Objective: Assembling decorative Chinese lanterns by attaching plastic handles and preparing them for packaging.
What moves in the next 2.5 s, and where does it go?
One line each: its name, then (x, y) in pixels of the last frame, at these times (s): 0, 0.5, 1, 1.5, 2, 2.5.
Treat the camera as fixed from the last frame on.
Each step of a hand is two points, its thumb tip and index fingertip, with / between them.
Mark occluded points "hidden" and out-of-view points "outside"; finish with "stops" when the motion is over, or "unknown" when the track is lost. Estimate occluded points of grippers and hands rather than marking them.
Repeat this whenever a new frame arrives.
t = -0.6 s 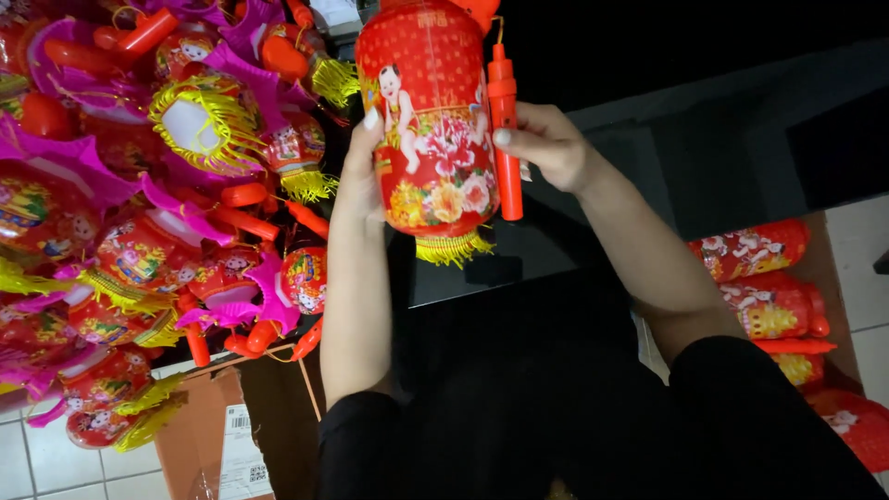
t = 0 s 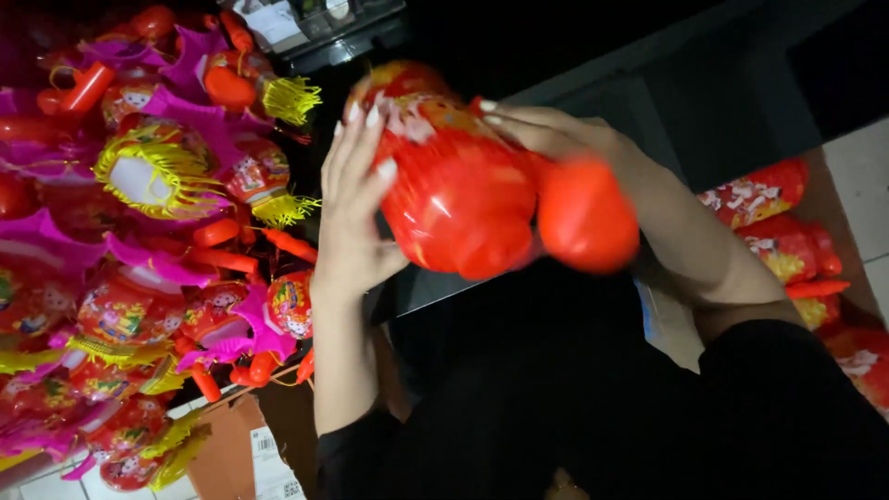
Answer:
red printed lantern with plastic handle and yellow tassel: (442, 174) (458, 171) (615, 189) (849, 289) (816, 242) (811, 244)
left hand: (452, 220)/(397, 161) (455, 211)/(404, 159) (565, 231)/(553, 153) (800, 287)/(795, 218) (803, 268)/(784, 196) (725, 287)/(723, 275)
right hand: (516, 173)/(496, 140) (528, 224)/(516, 150) (653, 221)/(678, 175) (856, 320)/(832, 294) (797, 288)/(824, 289) (841, 300)/(868, 294)

